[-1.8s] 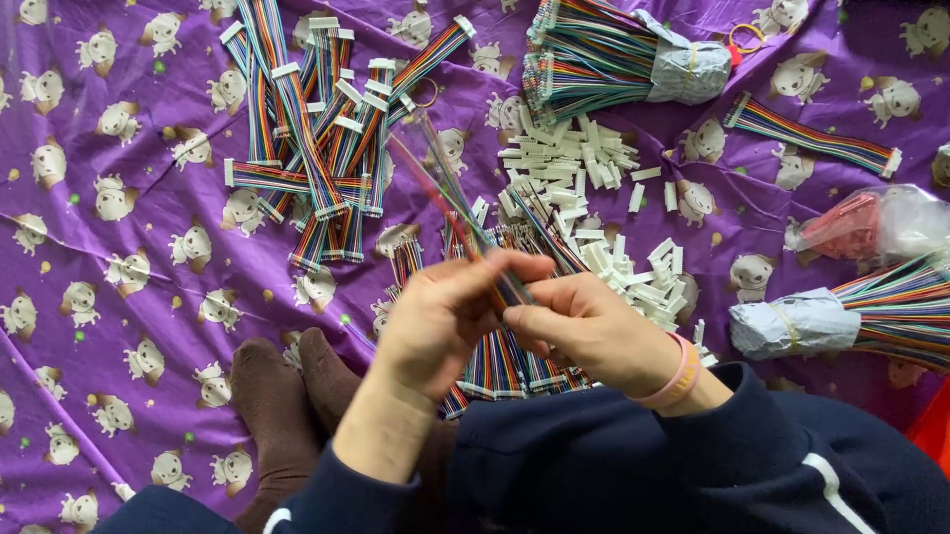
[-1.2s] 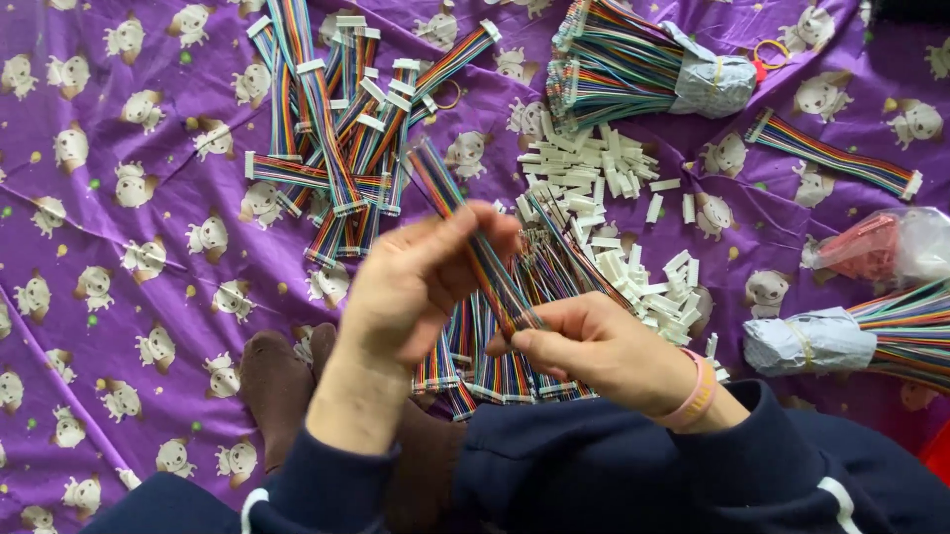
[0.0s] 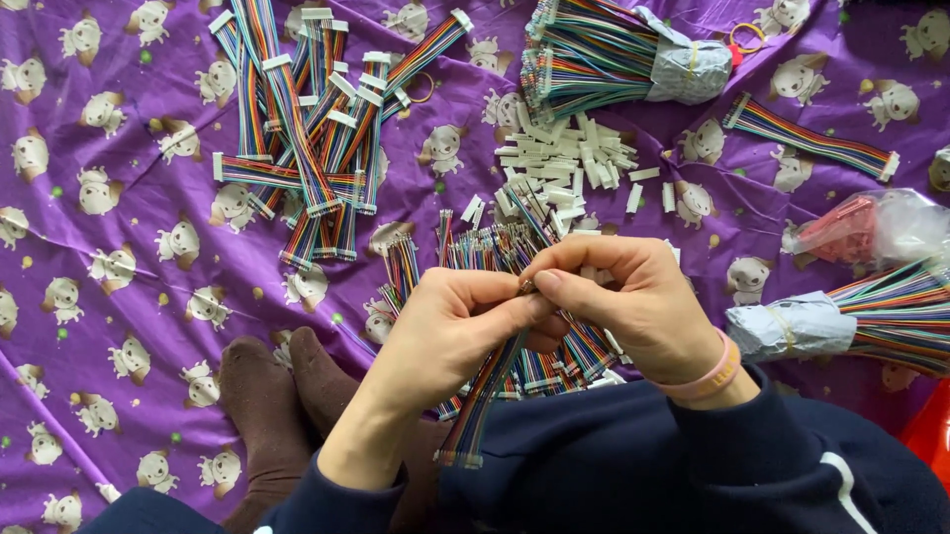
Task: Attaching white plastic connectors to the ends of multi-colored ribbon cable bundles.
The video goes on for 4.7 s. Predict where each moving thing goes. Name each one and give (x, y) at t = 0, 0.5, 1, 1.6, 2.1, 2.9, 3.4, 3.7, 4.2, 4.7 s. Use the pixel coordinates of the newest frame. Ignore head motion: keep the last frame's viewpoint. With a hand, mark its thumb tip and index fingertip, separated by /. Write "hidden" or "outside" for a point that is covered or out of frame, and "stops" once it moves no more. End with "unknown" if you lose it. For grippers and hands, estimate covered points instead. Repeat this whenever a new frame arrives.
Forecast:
right hand: (550, 284)/(532, 282) (548, 291)/(542, 289) (548, 292)/(539, 290) (539, 294)/(532, 293) (536, 293)/(534, 290) (547, 277)/(529, 286) (550, 275)/(537, 281) (540, 277)/(537, 279) (554, 271)/(524, 278) (537, 268)/(529, 272)

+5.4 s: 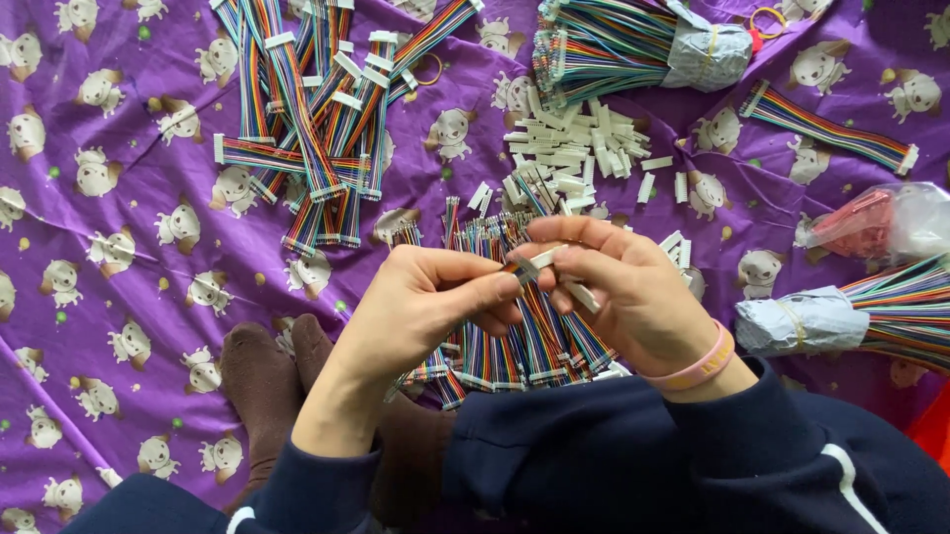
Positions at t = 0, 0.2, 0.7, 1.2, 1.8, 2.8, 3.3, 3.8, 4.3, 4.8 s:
rainbow ribbon cable: (463, 326) (465, 329) (470, 327) (462, 342) (462, 341) (453, 340) (453, 340) (417, 334) (412, 311) (407, 317)
white plastic connector: (545, 260) (535, 278) (535, 286) (540, 305) (539, 307) (527, 302) (525, 305) (518, 296) (519, 282) (512, 304)
left hand: (508, 285)/(521, 288) (510, 296)/(526, 301) (517, 303)/(532, 307) (505, 341)/(513, 354) (507, 336)/(511, 352) (503, 327)/(505, 345) (501, 328)/(501, 348) (501, 317)/(503, 336) (489, 305)/(482, 327) (489, 317)/(479, 347)
right hand: (563, 255)/(537, 229) (556, 272)/(536, 259) (538, 305)/(515, 297) (561, 312)/(544, 292) (559, 305)/(528, 293) (547, 304)/(518, 288) (541, 313)/(520, 292) (530, 307)/(515, 288) (528, 293)/(515, 267) (518, 319)/(507, 300)

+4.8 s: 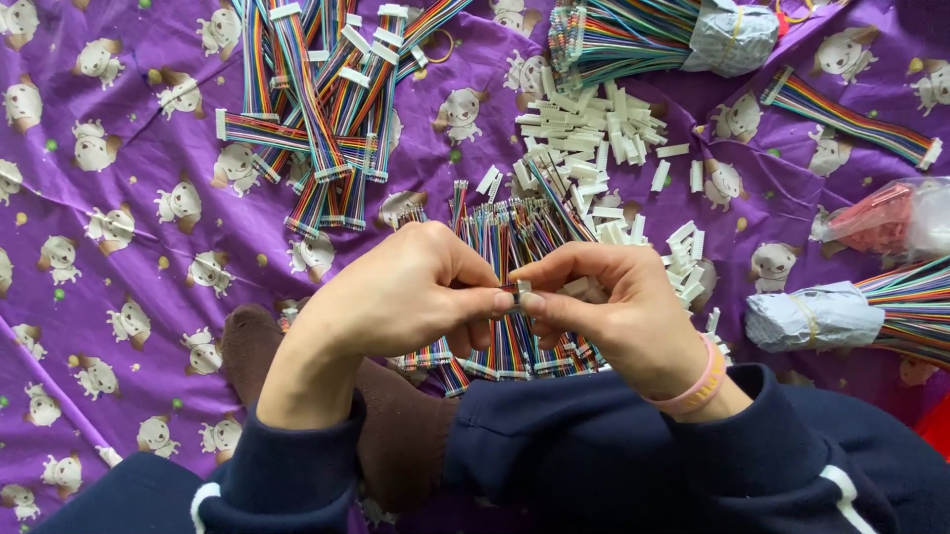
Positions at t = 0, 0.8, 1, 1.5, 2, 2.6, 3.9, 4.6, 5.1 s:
rainbow ribbon cable: (416, 304) (415, 296) (421, 292) (415, 300) (416, 304) (421, 304) (441, 309) (282, 139) (282, 139)
white plastic connector: (524, 294) (529, 278) (536, 274) (532, 281) (537, 282) (536, 279) (538, 273) hidden hidden
left hand: (500, 306)/(489, 337) (509, 290)/(505, 311) (497, 277)/(494, 287) (515, 268)/(500, 286) (502, 283)/(499, 293) (501, 290)/(485, 304) (519, 291)/(510, 299) (511, 309)/(484, 313) (509, 320)/(483, 333)
right hand: (530, 309)/(518, 289) (540, 287)/(531, 272) (547, 286)/(536, 269) (540, 290)/(533, 278) (547, 290)/(536, 272) (548, 285)/(534, 269) (550, 281)/(535, 263) (551, 291)/(564, 314) (533, 335)/(555, 361)

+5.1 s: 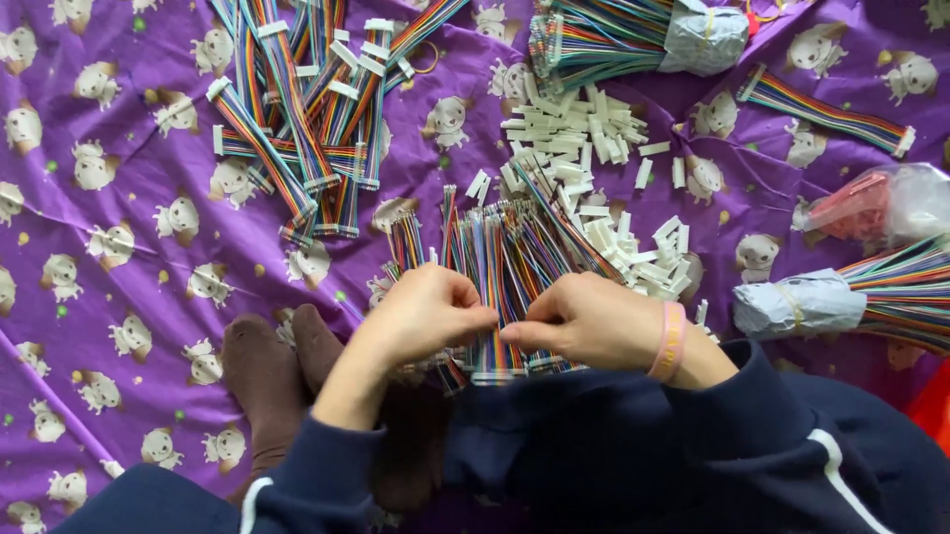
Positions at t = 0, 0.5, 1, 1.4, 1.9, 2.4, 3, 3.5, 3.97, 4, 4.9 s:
rainbow ribbon cable: (490, 297) (515, 238) (516, 185) (487, 173) (450, 234) (504, 344) (504, 342) (502, 340) (503, 346) stops
left hand: (494, 322)/(469, 335) (522, 297)/(557, 277) (526, 282)/(546, 241) (522, 252)/(542, 241) (420, 185)/(446, 170) (545, 281)/(567, 291) (544, 283)/(564, 284) (546, 287)/(564, 281) (539, 285)/(562, 285) (538, 284)/(560, 283) (546, 291)/(565, 292)
right hand: (516, 335)/(540, 359) (535, 340)/(565, 358) (535, 293)/(528, 311) (528, 296)/(525, 311) (506, 338)/(486, 346) (559, 254)/(523, 258) (568, 265)/(531, 250) (562, 273)/(536, 256) (563, 267)/(538, 249) (562, 268)/(538, 249) (572, 262)/(538, 257)

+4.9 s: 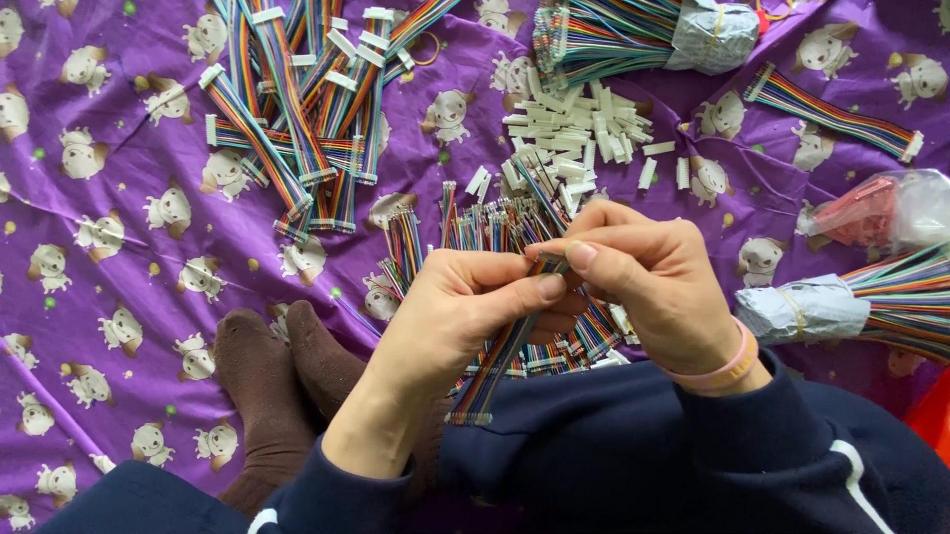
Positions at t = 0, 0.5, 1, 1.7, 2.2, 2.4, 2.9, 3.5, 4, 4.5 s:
rainbow ribbon cable: (503, 343) (519, 349) (536, 378) (515, 315) (488, 313) (479, 315) (476, 322) (493, 332) (470, 330) (467, 329)
white plastic connector: hidden hidden hidden hidden (587, 247) (564, 248) (537, 270) (524, 279) (538, 285) (534, 283)
left hand: (550, 284)/(569, 286) (556, 288)/(579, 304) (555, 308)/(583, 316) (554, 260)/(570, 253) (537, 255)/(554, 261) (526, 270)/(542, 272) (526, 285)/(541, 286) (546, 334)/(558, 335) (513, 313)/(524, 323) (511, 313)/(517, 326)
right hand: (578, 255)/(543, 249) (566, 261)/(553, 262) (574, 291)/(565, 287) (570, 225)/(545, 231) (603, 240)/(549, 193) (583, 253)/(547, 202) (552, 253)/(531, 250) (545, 281)/(527, 281) (557, 290)/(541, 284) (554, 289)/(531, 277)

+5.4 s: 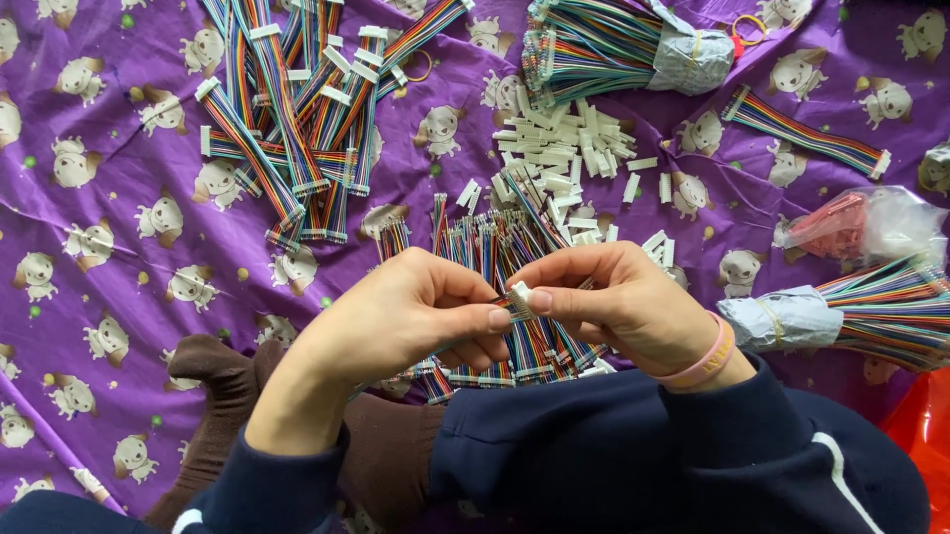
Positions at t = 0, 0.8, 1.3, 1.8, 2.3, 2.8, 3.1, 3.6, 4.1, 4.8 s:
rainbow ribbon cable: (453, 338) (454, 341) (451, 333) (448, 330) (429, 348) (430, 342) (427, 335) (430, 341) (432, 339) (430, 350)
left hand: (503, 319)/(510, 334) (503, 325)/(508, 336) (496, 316)/(507, 327) (497, 316)/(511, 320) (495, 326)/(510, 325) (489, 318)/(501, 334) (492, 308)/(506, 330) (484, 308)/(498, 322) (477, 297)/(493, 304) (484, 305)/(490, 304)
right hand: (545, 304)/(528, 284) (538, 305)/(523, 287) (537, 298)/(522, 280) (533, 292)/(524, 278) (520, 314)/(510, 298) (517, 304)/(510, 292) (525, 292)/(520, 279) (519, 298)/(513, 283) (531, 287)/(520, 276) (538, 298)/(519, 285)

